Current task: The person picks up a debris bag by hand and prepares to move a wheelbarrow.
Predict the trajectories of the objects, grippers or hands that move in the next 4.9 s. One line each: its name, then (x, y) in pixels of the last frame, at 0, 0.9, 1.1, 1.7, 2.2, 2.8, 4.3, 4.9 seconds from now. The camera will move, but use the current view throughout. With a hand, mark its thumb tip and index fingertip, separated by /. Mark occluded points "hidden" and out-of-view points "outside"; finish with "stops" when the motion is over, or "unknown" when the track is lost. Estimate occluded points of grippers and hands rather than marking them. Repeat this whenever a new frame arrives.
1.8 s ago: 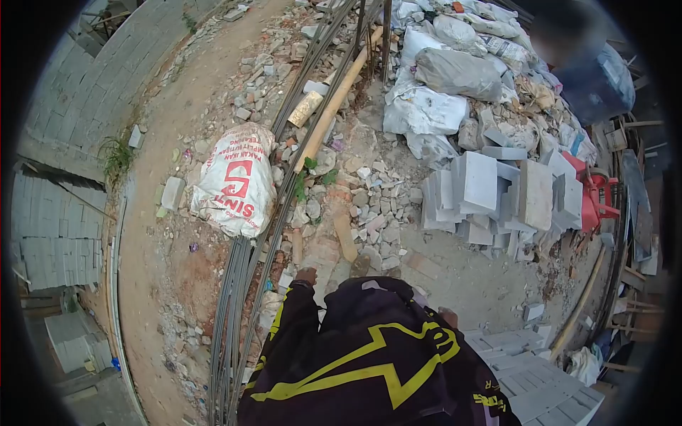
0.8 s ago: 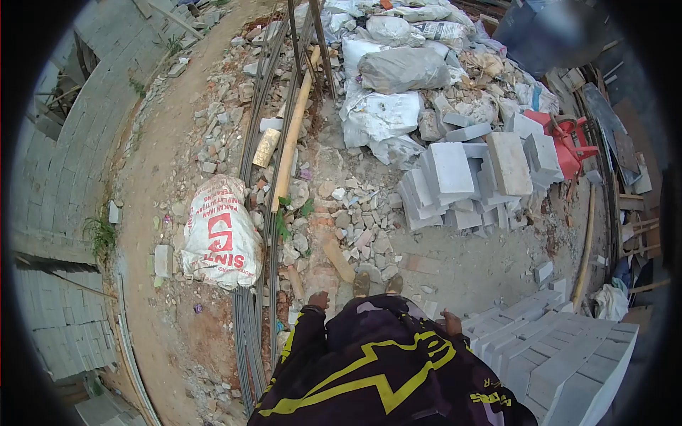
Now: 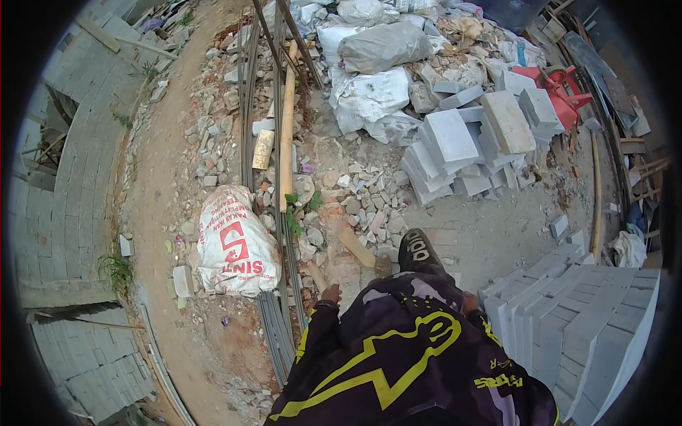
left hand: (337, 281)/(337, 286) (303, 223)/(306, 232) (294, 153)/(295, 160) (280, 176)/(280, 184) (293, 92)/(292, 98) (275, 85)/(276, 91) (342, 38)/(341, 43) (340, 53)/(337, 56)
right hand: (459, 296)/(459, 296) (415, 192)/(417, 192) (413, 173)/(415, 176) (411, 135)/(411, 140) (392, 158)/(393, 160) (368, 88)/(373, 93) (357, 109)/(364, 110) (373, 76)/(375, 81)

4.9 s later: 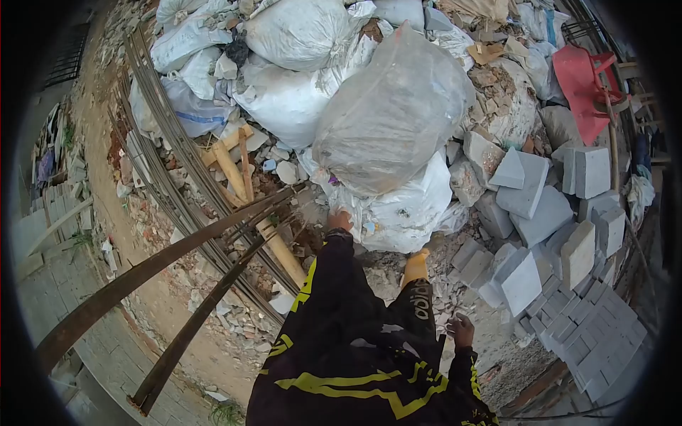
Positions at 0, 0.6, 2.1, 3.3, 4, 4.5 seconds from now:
translucent grey woven debris sack: (392, 112) (392, 112) (395, 119) (396, 127) (395, 129) (399, 124)
left hand: (346, 210)/(337, 205) (314, 162)/(324, 175) (325, 181)/(320, 184) (344, 198)/(336, 211) (342, 206)/(339, 211) (332, 268)/(339, 277)
right hand: (455, 319)/(455, 315) (433, 314)/(434, 311) (411, 294)/(408, 291) (356, 188)/(351, 188) (337, 186)/(343, 197) (345, 189)/(353, 197)

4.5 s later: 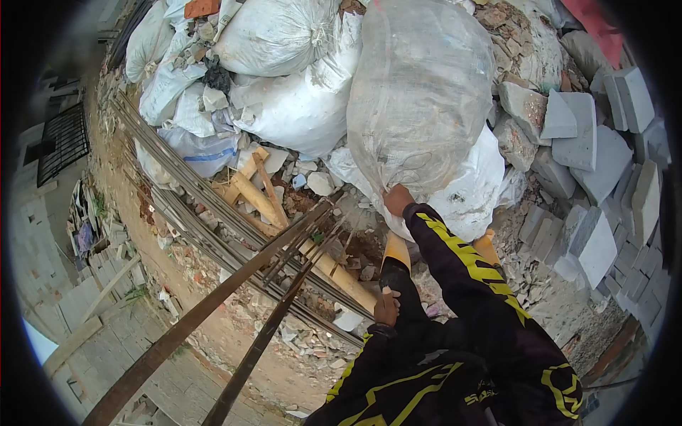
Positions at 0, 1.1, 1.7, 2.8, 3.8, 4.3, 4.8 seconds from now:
translucent grey woven debris sack: (420, 96) (465, 141) (448, 135) (455, 137) (464, 132) (462, 131) (473, 151)
left hand: (386, 288)/(397, 295) (364, 326)/(372, 331) (350, 98)/(354, 113) (408, 116)/(387, 109) (394, 81)/(386, 74) (377, 69)/(384, 64) (373, 118)/(382, 116)
right hand: (381, 191)/(393, 197) (521, 266)/(531, 273) (510, 249)/(513, 243) (527, 235)/(530, 222) (518, 244)/(521, 238) (534, 231)/(528, 224) (531, 233)/(526, 228)

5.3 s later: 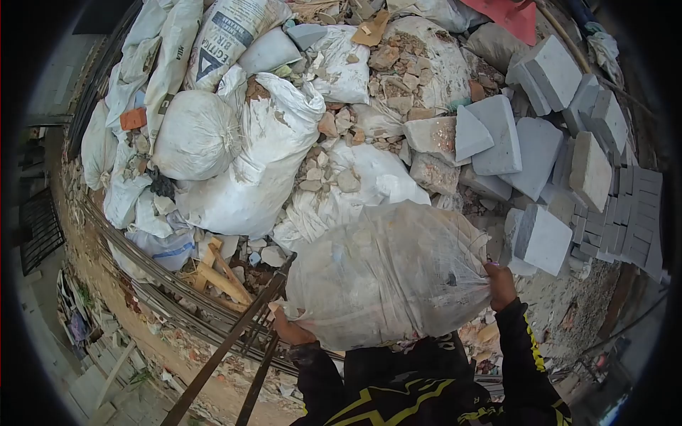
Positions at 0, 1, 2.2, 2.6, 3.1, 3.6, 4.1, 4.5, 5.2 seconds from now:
translucent grey woven debris sack: (386, 277) (530, 373) outside outside outside (598, 402) (608, 399) (605, 385) (626, 356)
left hand: (275, 313)/(285, 304) (343, 413)/(343, 386) outside outside unknown
right hand: (483, 270)/(479, 267) (567, 402)/(560, 400) outside outside outside outside outside (575, 417)/(575, 416) (606, 386)/(606, 386)

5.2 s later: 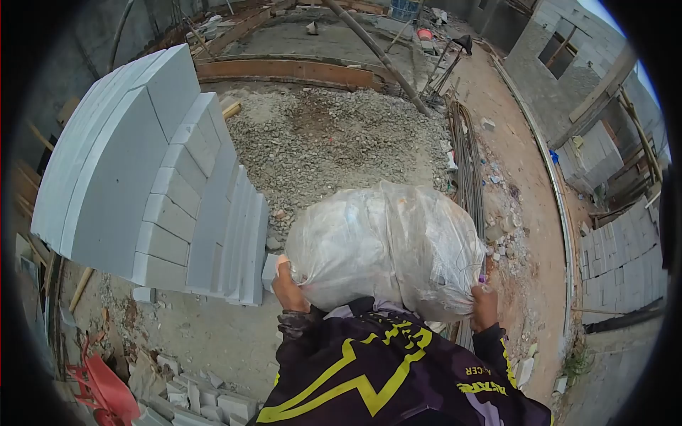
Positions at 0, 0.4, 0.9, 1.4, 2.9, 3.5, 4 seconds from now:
translucent grey woven debris sack: (384, 250) (346, 151) (331, 77) (300, 43) (249, 1) (230, 6) (216, 7)
left hand: (283, 260)/(298, 260) (278, 137)/(289, 146) (286, 75)/(292, 88) (261, 47)/(269, 54) (224, 7)/(227, 11) (211, 9)/(214, 12) (198, 10)/(201, 14)
right hand: (475, 288)/(473, 290) (440, 206)/(436, 207) (397, 93)/(397, 93) (356, 43)/(356, 44) outside outside outside

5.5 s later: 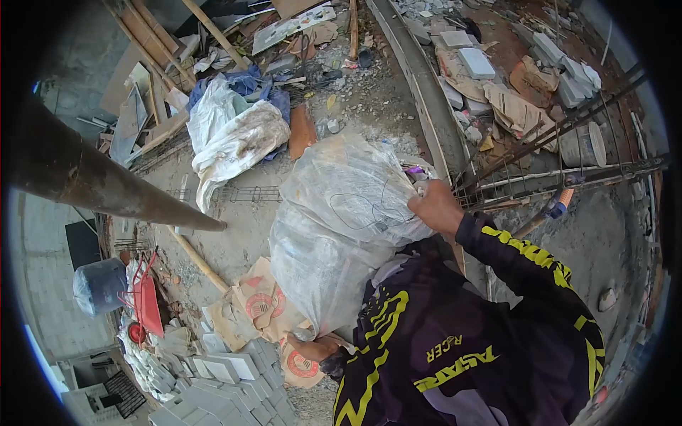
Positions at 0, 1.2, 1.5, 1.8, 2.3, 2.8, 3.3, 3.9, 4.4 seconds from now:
translucent grey woven debris sack: (346, 226) (361, 39) (372, 15) (386, 13) (400, 37) outside outside stops
left hand: (288, 334)/(288, 321) (290, 49)/(296, 51) (329, 4)/(331, 12) outside/(362, 3) (418, 7)/(404, 14) outside outside outside (383, 41)/(387, 46)
right hand: (414, 201)/(417, 202) (405, 64)/(404, 65) (412, 49)/(410, 50) (403, 48)/(400, 50) (346, 71)/(341, 79) outside outside (363, 59)/(363, 65) (298, 87)/(298, 89)

